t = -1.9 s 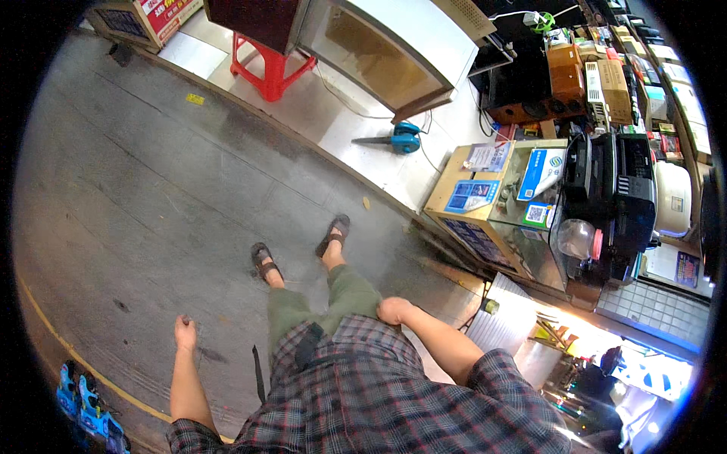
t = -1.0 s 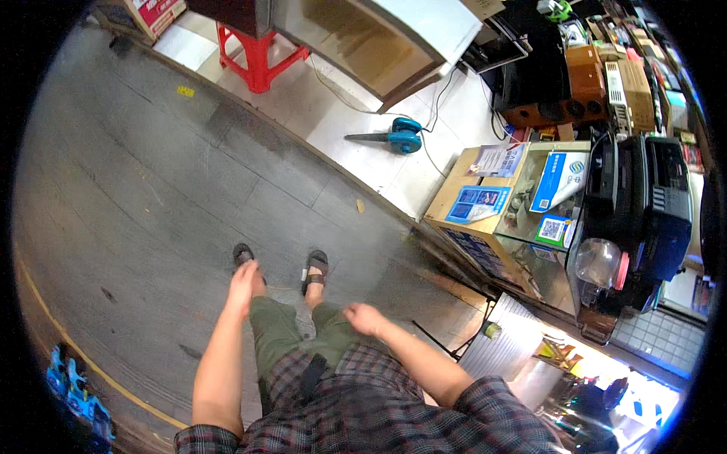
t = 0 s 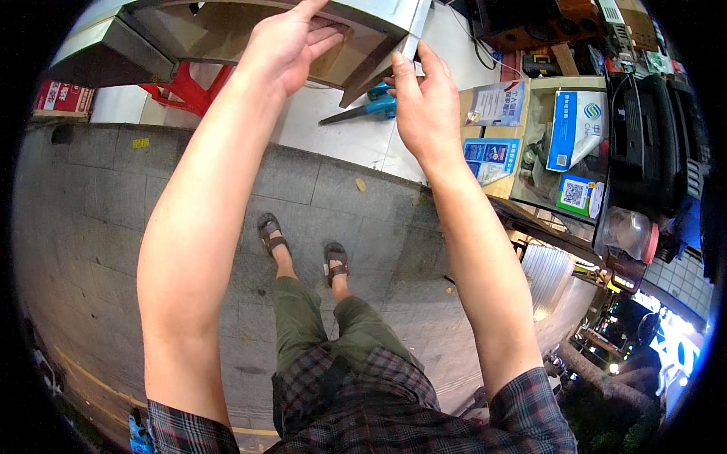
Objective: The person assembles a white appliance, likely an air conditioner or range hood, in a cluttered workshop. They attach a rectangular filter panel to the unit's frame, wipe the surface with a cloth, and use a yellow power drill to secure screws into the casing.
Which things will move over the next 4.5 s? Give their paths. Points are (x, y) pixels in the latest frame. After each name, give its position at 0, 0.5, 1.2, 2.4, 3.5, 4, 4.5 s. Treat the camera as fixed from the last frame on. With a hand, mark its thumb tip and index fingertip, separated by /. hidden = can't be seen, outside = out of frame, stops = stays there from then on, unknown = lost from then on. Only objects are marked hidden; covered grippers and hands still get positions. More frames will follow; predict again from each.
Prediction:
cream plastic cabinet liner with gray base: (341, 51) (344, 49) (303, 31) stops
left hand: outside/(326, 3) outside/(329, 1) (294, 292)/(289, 293) (314, 339)/(309, 331) (290, 337)/(288, 331) (210, 317)/(210, 311) (234, 338)/(237, 335)
right hand: (398, 60)/(413, 44) (399, 57)/(413, 43) (415, 55)/(427, 40) (389, 315)/(397, 307) (342, 292)/(352, 289) (239, 165)/(244, 170) outside

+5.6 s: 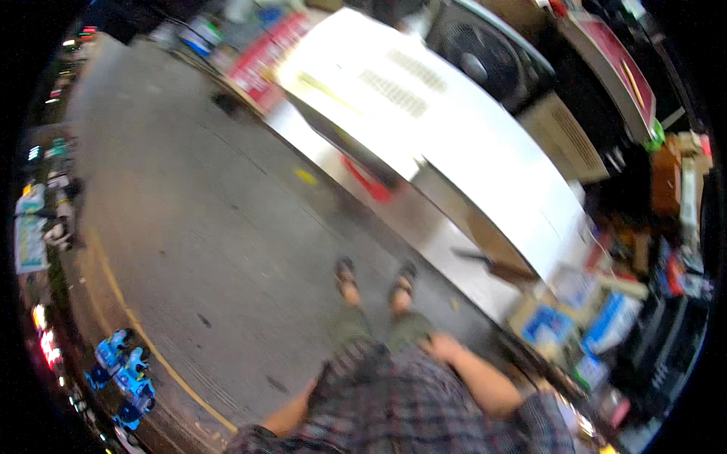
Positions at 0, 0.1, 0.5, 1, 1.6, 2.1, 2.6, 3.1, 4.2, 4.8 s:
crumpled white cloth: hidden (173, 32) (173, 32) (173, 32) (173, 32) (173, 32) (173, 32) (170, 34) (155, 46) (143, 75)
left hand: (329, 366)/(329, 366) (336, 357)/(337, 359) (333, 350)/(337, 349) (275, 353)/(276, 352) (255, 316)/(260, 318) (162, 142)/(163, 149) (162, 47)/(162, 37) (162, 46)/(160, 39) (151, 60)/(146, 54) (136, 91)/(130, 83)
right hand: (417, 337)/(422, 330) (435, 348)/(435, 362) (443, 330)/(445, 323) (358, 275)/(370, 267) (295, 203)/(306, 203) (281, 178)/(292, 181) (265, 191)/(275, 196) (219, 143)/(226, 140) (155, 65)/(154, 56) (149, 71)/(160, 66)

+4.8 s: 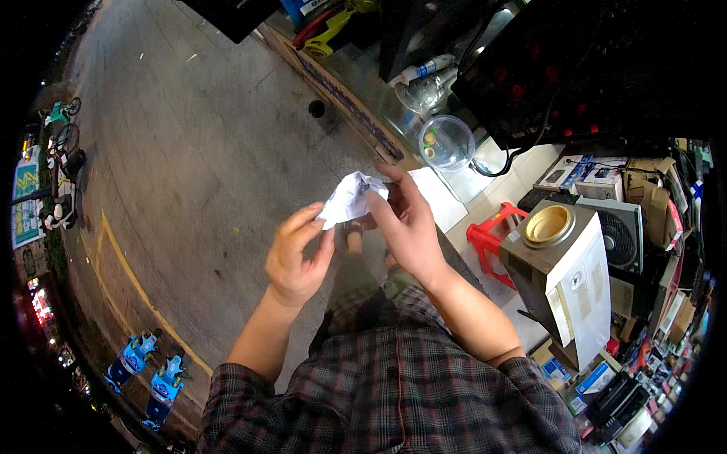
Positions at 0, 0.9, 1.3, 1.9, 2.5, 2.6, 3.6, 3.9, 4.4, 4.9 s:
crumpled white cloth: (350, 199) (357, 214) (361, 209) (376, 119) (405, 96) stops
left hand: (331, 229)/(318, 219) (330, 241)/(316, 226) (335, 239)/(322, 221) (347, 151)/(335, 133) (379, 121)/(365, 106) (381, 120)/(367, 105) outside outside (445, 333)/(457, 314) (499, 348)/(501, 335)
right hand: (373, 197)/(378, 172) (390, 209)/(376, 202) (388, 211)/(384, 195) (397, 263)/(395, 246) (403, 287)/(402, 274) (403, 288)/(402, 275) (405, 326)/(408, 327) (395, 329)/(396, 325) (395, 387)/(390, 386) (465, 385)/(459, 382)

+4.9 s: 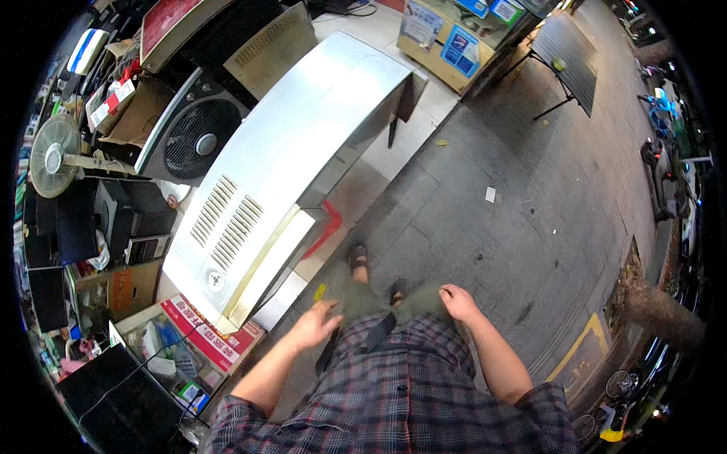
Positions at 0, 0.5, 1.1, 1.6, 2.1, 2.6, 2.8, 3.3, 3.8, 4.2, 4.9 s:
cream plastic cabinet liner with gray base: (369, 131) (369, 131) (381, 58) (379, 82) (385, 71) (381, 62) (384, 57) (400, 54) (431, 54) (406, 44) hidden
left hand: (338, 319)/(333, 303) (303, 205)/(314, 206) (356, 132)/(362, 134) (365, 130)/(365, 135) (414, 116)/(404, 118) (374, 145)/(361, 141) (393, 126)/(380, 121) (432, 83)/(420, 83) (461, 61)/(459, 61) (463, 43)/(456, 46) unknown
right hand: (441, 293)/(442, 291) (444, 148)/(442, 143) (415, 86)/(406, 76) (417, 84)/(409, 82) (425, 67)/(417, 69) (396, 58)/(398, 57) (407, 45)/(408, 45) (432, 30)/(433, 30) (497, 49)/(500, 51) (481, 67)/(480, 73) outside

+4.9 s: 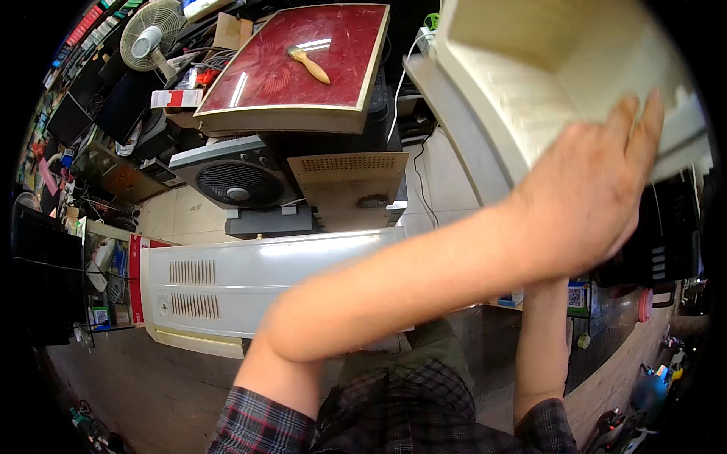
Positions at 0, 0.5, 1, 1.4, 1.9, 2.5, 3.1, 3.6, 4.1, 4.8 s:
cream plastic cabinet liner with gray base: (545, 79) (411, 5) (366, 22) (344, 28) (325, 31) (193, 36) stops
wooden-handled paintbrush: (309, 65) (309, 65) (309, 65) (247, 77) (191, 125) (343, 272) (268, 71) (264, 70) hidden hidden
left hand: (628, 200)/(633, 121) (424, 50)/outside (307, 100)/(298, 84) (240, 106)/(241, 95) (181, 161)/(178, 146) (349, 316)/(351, 294) (346, 383)/(338, 372) (323, 439)/(321, 435) outside outside
right hand: (575, 195)/(558, 172) (478, 51)/(462, 42) (433, 39)/(423, 36) (409, 33)/(398, 44) (383, 27)/(377, 37) (393, 176)/(387, 178) (270, 81)/(283, 67) (266, 100)/(268, 79) (384, 389)/(390, 384) (327, 398)/(330, 388)

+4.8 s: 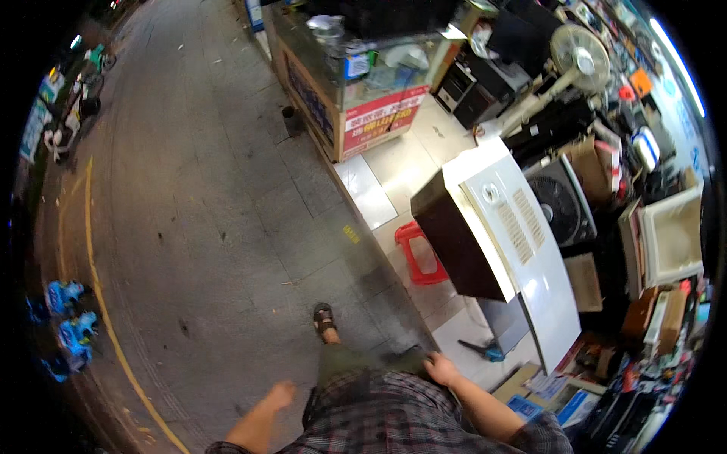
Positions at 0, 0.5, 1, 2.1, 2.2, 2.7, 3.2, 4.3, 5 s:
yellow power drill: hidden hidden (306, 7) (307, 3) (302, 2) (236, 89) (303, 184) (374, 117) outside
left hand: (299, 384)/(299, 382) (227, 305)/(226, 303) (247, 281)/(246, 287) (299, 14)/(293, 9) (289, 15)/(285, 11) (227, 108)/(232, 102) (302, 204)/(324, 183) (302, 35)/(299, 42) (318, 27)/(311, 42)
right hand: (430, 366)/(431, 360) (302, 259)/(304, 257) (294, 181)/(299, 178) (297, 187)/(307, 191) (291, 188)/(301, 192) (288, 197)/(299, 201) (338, 204)/(332, 203) (394, 109)/(397, 111) outside

